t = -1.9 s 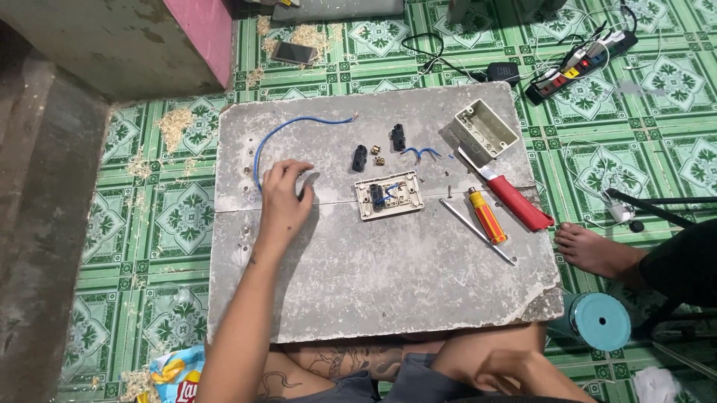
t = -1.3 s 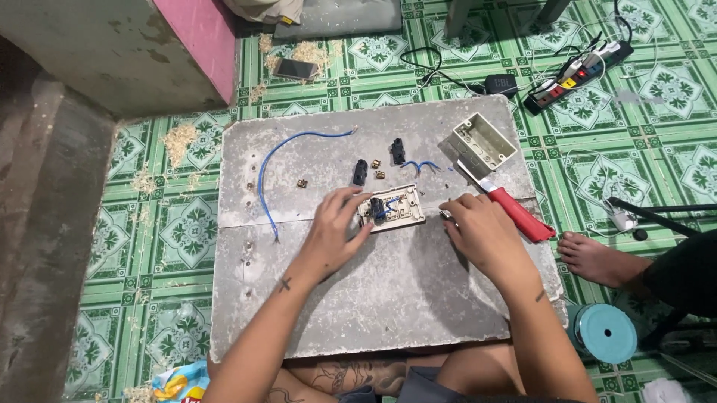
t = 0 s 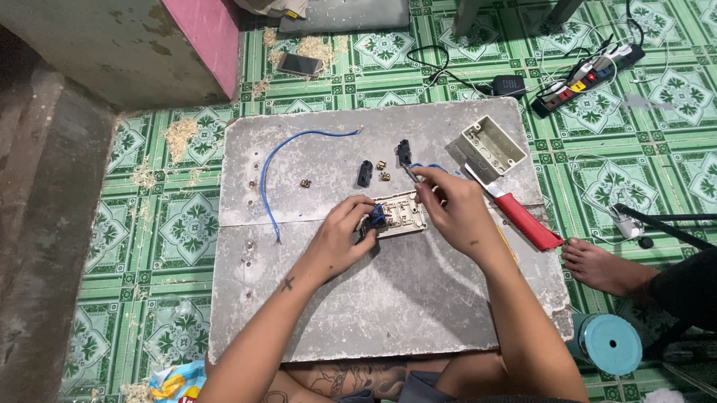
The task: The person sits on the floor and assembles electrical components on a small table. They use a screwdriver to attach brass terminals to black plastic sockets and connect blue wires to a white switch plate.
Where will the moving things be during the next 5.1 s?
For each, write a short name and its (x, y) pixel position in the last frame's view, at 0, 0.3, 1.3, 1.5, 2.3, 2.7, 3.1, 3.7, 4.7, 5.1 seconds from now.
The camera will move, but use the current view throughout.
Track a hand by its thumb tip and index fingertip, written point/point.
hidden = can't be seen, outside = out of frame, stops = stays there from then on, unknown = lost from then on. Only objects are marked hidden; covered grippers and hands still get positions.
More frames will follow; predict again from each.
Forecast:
black plastic socket: (373, 218) (365, 221) (330, 201) (336, 201) (327, 203) (342, 210) (356, 221) stops
metal screwdriver shaft: (412, 176) (407, 202) (403, 204) (403, 204) (428, 192) (436, 183) (420, 196) (412, 207) (405, 216) (403, 214)
short blue wire: (379, 214) (370, 219) (334, 187) (345, 199) (347, 197) (363, 200) (379, 215) stops
left hand: (374, 233)/(375, 214) (370, 236)/(372, 219) (316, 192)/(340, 195) (329, 197)/(335, 207) (317, 188)/(337, 202) (335, 197)/(355, 202) (349, 211)/(367, 200) (353, 213)/(372, 206) stops
right hand: (423, 188)/(411, 173) (413, 210)/(405, 197) (410, 214)/(401, 201) (410, 214)/(401, 203) (434, 181)/(427, 170) (456, 175)/(468, 168) (430, 192)/(449, 185) (414, 207)/(431, 204) (404, 216)/(405, 203) (404, 221)/(423, 202)

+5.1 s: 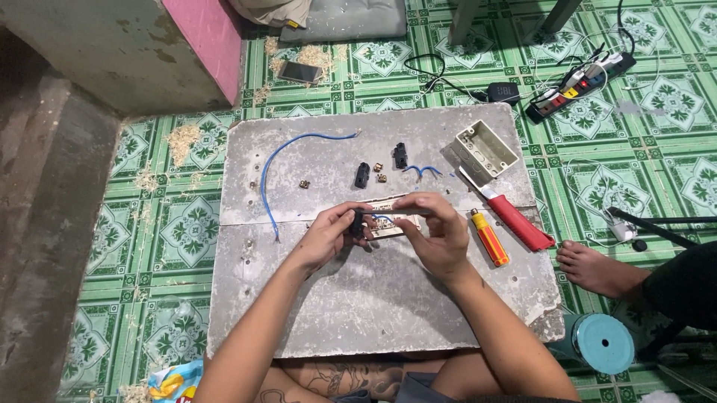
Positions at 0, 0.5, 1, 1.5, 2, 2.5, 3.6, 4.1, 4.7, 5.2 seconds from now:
short blue wire: (381, 218) (381, 218) (381, 217) (382, 213) (381, 206) (381, 202) stops
right hand: (399, 218)/(417, 199) (411, 210)/(427, 185) (417, 207)/(433, 181) (418, 205)/(433, 179) (423, 201)/(438, 173) stops

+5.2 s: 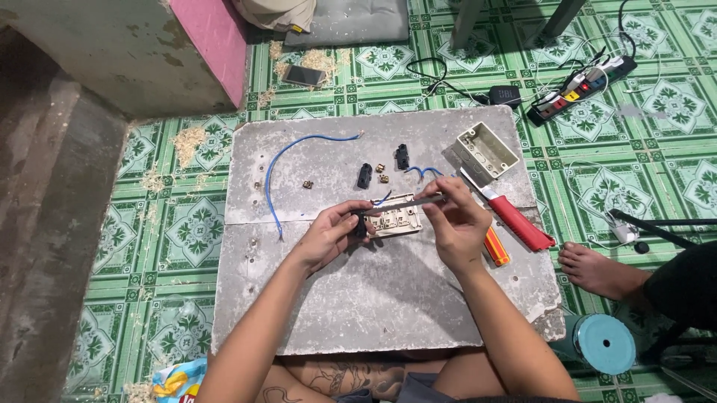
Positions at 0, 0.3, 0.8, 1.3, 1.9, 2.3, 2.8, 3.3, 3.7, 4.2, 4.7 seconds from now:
black plastic socket: (360, 224) (360, 224) (360, 222) (360, 222) (360, 222) (357, 219) (347, 213) (351, 217) (361, 232) (360, 227) (355, 221)
metal screwdriver shaft: (403, 204) (404, 201) (404, 202) (404, 203) (403, 205) (409, 203) (417, 203) (437, 220) (457, 237) stops
short blue wire: (382, 199) (383, 200) (382, 199) (382, 197) (382, 197) (377, 193) (359, 187) (366, 191) (387, 211) (381, 212) (394, 200)
left hand: (356, 218)/(370, 206) (357, 218)/(370, 206) (356, 218)/(370, 205) (356, 216)/(370, 204) (357, 216)/(371, 204) (355, 211)/(368, 198) (347, 205)/(353, 191) (346, 203)/(359, 196) (358, 223)/(375, 214) (356, 219)/(370, 212) (350, 211)/(362, 203)
right hand: (425, 202)/(439, 176) (431, 198)/(440, 168) (427, 200)/(437, 171) (422, 199)/(437, 169) (420, 198)/(429, 178) (436, 191)/(446, 168) (440, 187)/(447, 169) (440, 194)/(432, 191) (392, 216)/(387, 199) (393, 215)/(388, 212) (404, 204)/(401, 197)

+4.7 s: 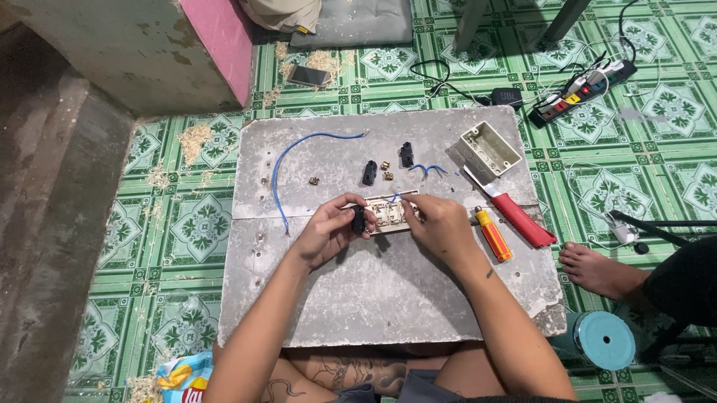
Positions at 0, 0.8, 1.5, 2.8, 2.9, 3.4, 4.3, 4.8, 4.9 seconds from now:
white switch plate: (390, 214) (388, 215) (383, 236) (379, 241) (379, 241) (378, 242) (402, 203) (402, 201) (399, 193)
black plastic socket: (357, 219) (359, 227) (352, 237) hidden hidden hidden (343, 223) (350, 224) (351, 224)
short blue wire: (397, 199) (427, 182) stops
left hand: (353, 209)/(365, 202) (368, 224)/(369, 223) (356, 240)/(356, 239) (349, 242)/(347, 248) (351, 243)/(347, 247) (346, 241)/(345, 247) (348, 219)/(346, 220) (356, 221)/(354, 219) (358, 222)/(355, 219)
right hand: (406, 203)/(403, 196) (408, 208)/(405, 198) (402, 223)/(400, 219) (398, 230)/(397, 225) (397, 229)/(397, 224) (395, 231)/(396, 226) (418, 198)/(425, 194) (410, 194)/(411, 191) (407, 195)/(406, 192)

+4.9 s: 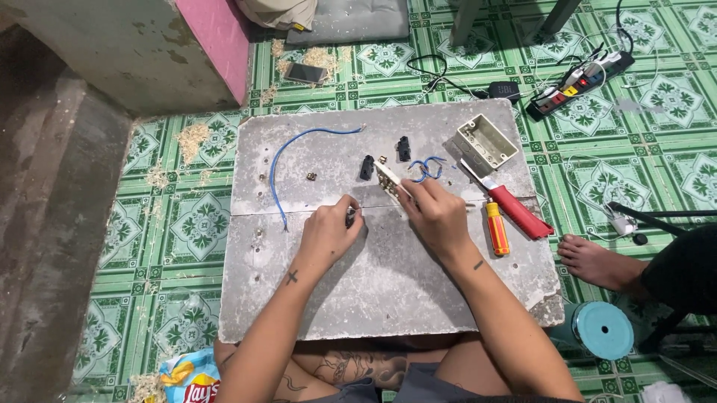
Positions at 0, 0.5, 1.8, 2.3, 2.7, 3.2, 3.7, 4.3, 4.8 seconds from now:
white switch plate: (395, 185) (390, 190) (380, 229) stops
black plastic socket: (350, 217) (349, 214) (367, 193) (351, 186) (349, 184) (355, 178) (361, 179) (367, 183) (372, 191)
metal screwdriver shaft: (454, 209) (454, 209) (454, 209) (454, 209) (454, 209) (426, 185) (420, 191) (441, 173) (430, 181)
left hand: (356, 215)/(353, 212) (355, 217)/(353, 212) (362, 197)/(383, 175) (371, 194)/(366, 170) (366, 188)/(362, 171) (351, 174)/(356, 153) (360, 187)/(362, 160) (366, 194)/(368, 167) (372, 201)/(370, 176)
right hand: (404, 186)/(403, 184) (399, 192)/(402, 191) (397, 207)/(396, 202) (396, 206)/(393, 198) (399, 204)/(393, 194) (435, 177)/(427, 167) (416, 181)/(416, 179) (439, 172)/(433, 172) (419, 184)/(421, 182)

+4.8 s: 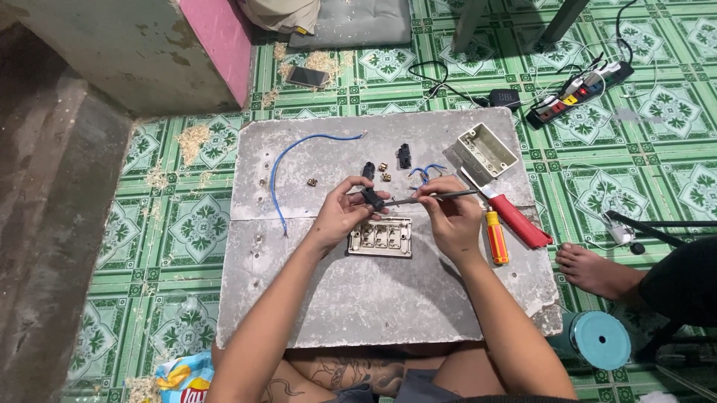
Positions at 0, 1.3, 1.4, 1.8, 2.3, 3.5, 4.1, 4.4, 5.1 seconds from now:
right hand: (419, 193)/(421, 191) (409, 202)/(413, 192) (410, 202)/(416, 196) (413, 196)/(424, 202) (415, 194)/(437, 191) (414, 196)/(425, 193) stops

